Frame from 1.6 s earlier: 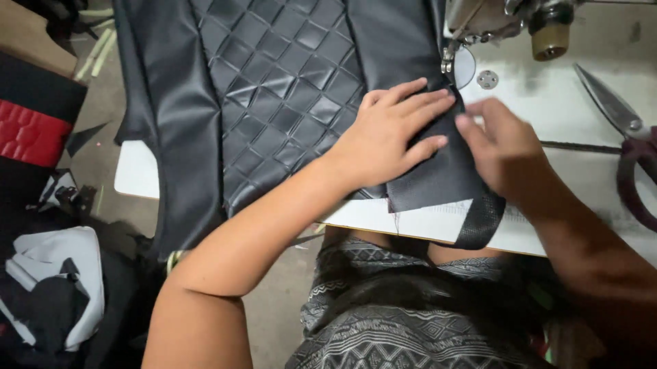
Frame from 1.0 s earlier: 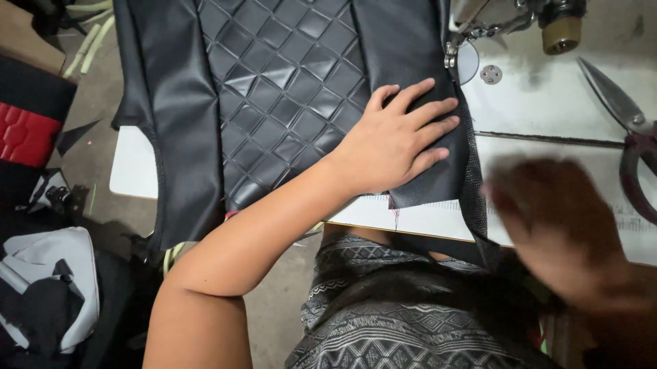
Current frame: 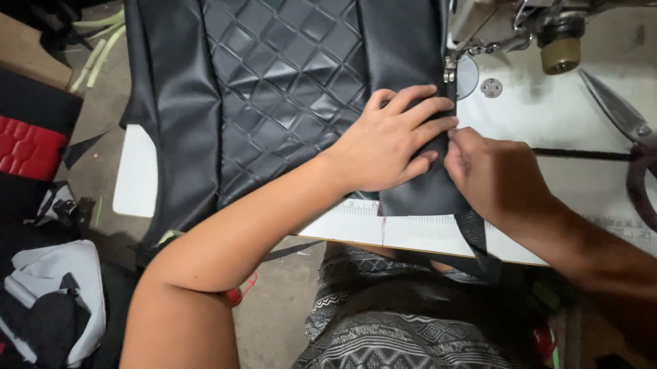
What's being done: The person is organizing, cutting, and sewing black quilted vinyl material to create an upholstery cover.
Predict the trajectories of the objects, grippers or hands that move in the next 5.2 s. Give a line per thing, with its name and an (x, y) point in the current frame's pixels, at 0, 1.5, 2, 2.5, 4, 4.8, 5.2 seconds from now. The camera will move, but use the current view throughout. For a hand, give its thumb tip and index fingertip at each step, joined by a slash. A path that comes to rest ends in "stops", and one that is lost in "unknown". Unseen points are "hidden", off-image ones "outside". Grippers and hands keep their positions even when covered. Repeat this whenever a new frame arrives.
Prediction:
black quilted vinyl panel: (289, 92) (293, 60) (295, 60) (292, 58) (295, 74) (298, 38) (298, 44)
black binding strip: (472, 231) (470, 213) (465, 219) (460, 216) (453, 220) (446, 194) (448, 202)
left hand: (434, 157)/(453, 121) (435, 109)/(450, 89) (555, 30)/(544, 5) (535, 83)/(560, 23) (431, 143)/(456, 111) (428, 116)/(453, 99) (431, 112)/(455, 104)
right hand: (458, 149)/(464, 152) (462, 111)/(463, 101) (477, 110)/(474, 122) (477, 125)/(470, 129) (454, 138)/(454, 135) (444, 158)/(459, 108) (459, 165)/(458, 121)

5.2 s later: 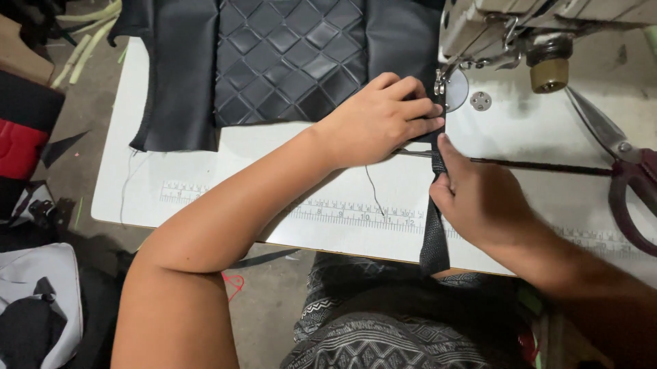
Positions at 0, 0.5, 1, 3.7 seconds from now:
black quilted vinyl panel: (287, 53) (290, 52) (293, 45) (236, 122)
black binding strip: (435, 215) (435, 213) (434, 202) (389, 232)
left hand: (420, 127)/(444, 120) (420, 110)/(438, 104) (416, 88)/(431, 83) (374, 196)/(362, 187)
right hand: (446, 179)/(446, 135) (448, 165)/(442, 123) (446, 144)/(443, 107) outside/(419, 339)

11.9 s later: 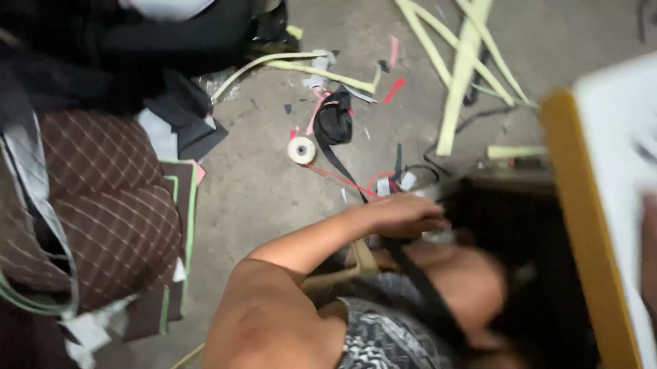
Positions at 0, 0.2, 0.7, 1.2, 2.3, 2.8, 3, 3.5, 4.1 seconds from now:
red cord: (359, 189) (575, 360) outside (544, 365) outside outside outside outside hidden
left hand: (443, 229)/(436, 228) outside (487, 149)/(482, 156) outside outside outside outside outside outside
right hand: (650, 194)/(607, 183) (586, 317)/(566, 265) outside outside outside outside outside outside outside

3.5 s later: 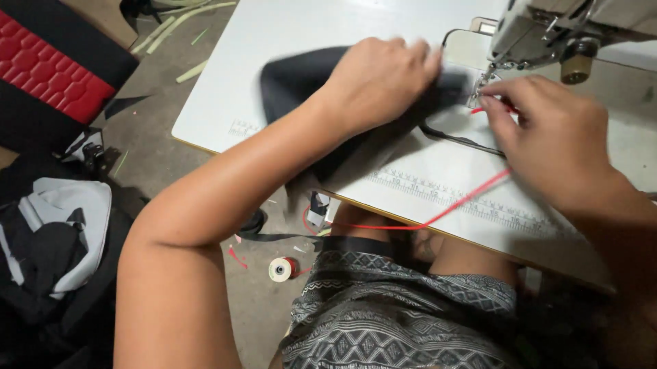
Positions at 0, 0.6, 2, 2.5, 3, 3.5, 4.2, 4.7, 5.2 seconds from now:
red cord: (462, 200) hidden hidden (450, 202) (446, 207) (450, 208) (498, 186) (499, 198) (510, 126)
small black vinyl cover with gray lining: (334, 103) (367, 120) (362, 144) (359, 152) (351, 154) (360, 147) (357, 151) (372, 177) (396, 179)
left hand: (420, 70)/(427, 62) (426, 142)/(437, 121) (430, 179)/(440, 164) (433, 194)/(435, 181) (436, 169)/(443, 147) (446, 169)/(462, 153) (501, 128)/(509, 129) (518, 155)/(543, 144) (527, 121)/(511, 123)
right hand: (489, 99)/(485, 93) (453, 114)/(432, 99) (448, 171)/(443, 143) (459, 169)/(447, 158) (461, 169)/(451, 175) (465, 169)/(444, 162) (514, 113)/(517, 109) (528, 121)/(512, 127) (507, 131)/(509, 134)

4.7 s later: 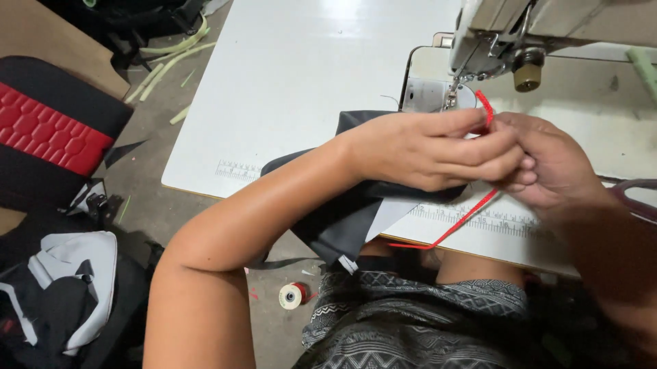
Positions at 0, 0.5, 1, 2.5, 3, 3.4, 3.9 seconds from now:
red cord: (480, 203) (479, 133) (490, 169) (487, 131) (503, 184) (488, 163) (427, 180)
small black vinyl cover with gray lining: (359, 195) (385, 193) (385, 195) (394, 183) (378, 201) (364, 198) (366, 203)
left hand: (485, 163)/(508, 148) (487, 129)/(474, 133) (481, 117)/(483, 122) (400, 22)/(387, 13) (412, 118)/(410, 117) (407, 68)/(407, 70) (407, 102)/(412, 92)
right hand: (499, 124)/(484, 132) (481, 135)/(483, 137) (496, 126)/(494, 114) (495, 123)/(502, 101) (496, 115)/(491, 118) (496, 157)/(467, 157) (431, 150)/(462, 95)

